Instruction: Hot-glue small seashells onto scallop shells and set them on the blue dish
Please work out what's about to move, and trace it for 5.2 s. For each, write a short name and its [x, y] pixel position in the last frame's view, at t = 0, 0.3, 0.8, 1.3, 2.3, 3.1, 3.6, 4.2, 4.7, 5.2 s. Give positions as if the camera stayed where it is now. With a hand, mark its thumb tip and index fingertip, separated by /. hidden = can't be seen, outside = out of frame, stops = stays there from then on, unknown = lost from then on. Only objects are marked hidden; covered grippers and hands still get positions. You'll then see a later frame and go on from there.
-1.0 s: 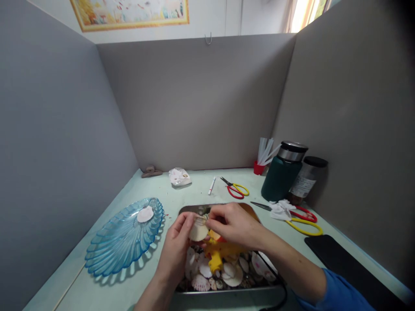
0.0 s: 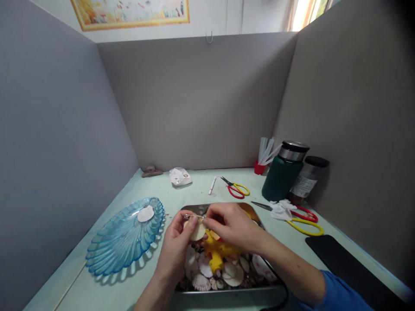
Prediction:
left hand: [197, 217]/[196, 218] [194, 214]/[197, 217] [193, 215]/[201, 218] [196, 217]/[202, 222] [195, 216]/[199, 222] [197, 218]/[200, 226] [196, 218]/[201, 220] [197, 220]/[198, 226] [200, 220]/[203, 222] [202, 221]/[204, 224]
right hand: [206, 220]/[210, 226] [204, 221]/[208, 224] [205, 224]/[209, 229] [206, 227]/[213, 232] [203, 228]/[210, 232] [205, 230]/[214, 235] [203, 224]/[208, 228] [203, 224]/[207, 228] [205, 219]/[209, 224] [206, 218]/[209, 224]

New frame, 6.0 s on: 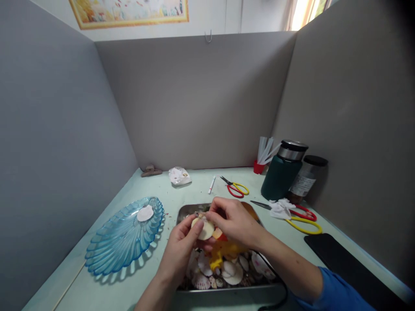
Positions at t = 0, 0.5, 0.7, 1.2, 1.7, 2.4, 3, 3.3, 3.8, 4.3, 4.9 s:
cream scallop shell with pink speckled back: [204, 228] [201, 220] [201, 212] [200, 216] [204, 227] [205, 222] [201, 217] [201, 216] [202, 221] [201, 215] [142, 208]
left hand: [202, 219]/[208, 219] [194, 216]/[202, 207] [198, 217]/[196, 204] [203, 221]/[195, 205] [203, 222]/[204, 225] [201, 218]/[203, 214] [197, 217]/[199, 214] [197, 217]/[200, 214] [198, 218]/[201, 219] [196, 216]/[198, 213] [145, 204]/[142, 207]
right hand: [209, 213]/[213, 220] [209, 204]/[208, 206] [206, 207]/[209, 215] [207, 215]/[210, 222] [206, 223]/[210, 228] [206, 217]/[210, 223] [205, 217]/[211, 224] [206, 213]/[209, 220] [205, 215]/[208, 222] [204, 217]/[212, 225] [208, 211]/[212, 220]

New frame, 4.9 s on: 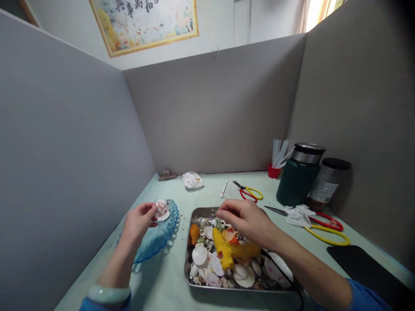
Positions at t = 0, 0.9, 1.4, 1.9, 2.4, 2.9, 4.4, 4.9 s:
yellow hot glue gun: [230, 251] [230, 251] [232, 251] [234, 241] [239, 248] [240, 210] [254, 203] [243, 216]
orange scallop shell: [195, 234] [195, 234] [195, 234] hidden hidden hidden [217, 227] [210, 223]
left hand: [163, 205]/[160, 208] [168, 214]/[161, 217] [192, 217]/[194, 213] [205, 230]/[208, 235] [209, 232]/[211, 235] [198, 229]/[201, 227] [216, 221]/[215, 227] [213, 216]/[213, 222]
right hand: [219, 213]/[222, 222] [224, 209]/[227, 218] [236, 241]/[238, 233] [250, 252]/[252, 243] [259, 254]/[251, 240] [248, 218]/[241, 216] [247, 221]/[244, 214] [239, 230]/[236, 225]

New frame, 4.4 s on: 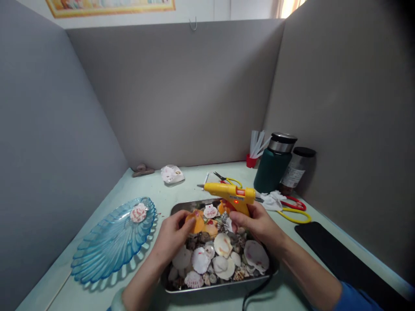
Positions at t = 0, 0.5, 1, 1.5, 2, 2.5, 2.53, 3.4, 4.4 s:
yellow hot glue gun: [233, 194] [222, 208] stops
orange scallop shell: [196, 223] [189, 220] [189, 221] [188, 220] [188, 221] [188, 225] [188, 225] [185, 226] [184, 227]
left hand: [196, 217]/[195, 223] [192, 212]/[193, 218] [192, 213]/[193, 217] [191, 213]/[193, 216] [189, 212]/[192, 217] [190, 218]/[193, 221] [190, 218]/[193, 221] [186, 209]/[187, 224] [187, 210]/[184, 225]
right hand: [228, 214]/[224, 206] [219, 224]/[216, 218] [218, 223]/[213, 215] [218, 223]/[214, 217] [221, 219]/[218, 218] [224, 218]/[223, 220] [223, 219]/[223, 220] [224, 221]/[226, 225] [224, 222]/[226, 227]

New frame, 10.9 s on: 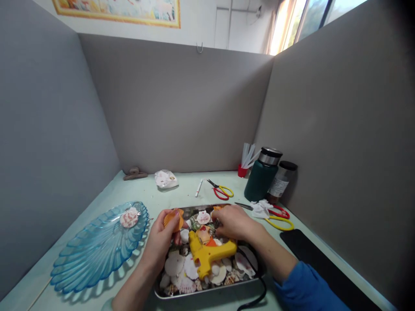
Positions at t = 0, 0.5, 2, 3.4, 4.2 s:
orange scallop shell: [173, 221] [175, 223] [179, 226] [178, 228] [183, 227]
small orange shell piece: [219, 210] [217, 215] [192, 224] [191, 225] [190, 221]
left hand: [181, 213]/[178, 215] [183, 214]/[181, 215] [187, 219]/[189, 220] [189, 222]/[189, 223] [186, 218]/[186, 217]
right hand: [218, 229]/[215, 222] [217, 211]/[214, 213] [194, 223]/[195, 219] [194, 227]/[192, 226] [194, 220]/[192, 222]

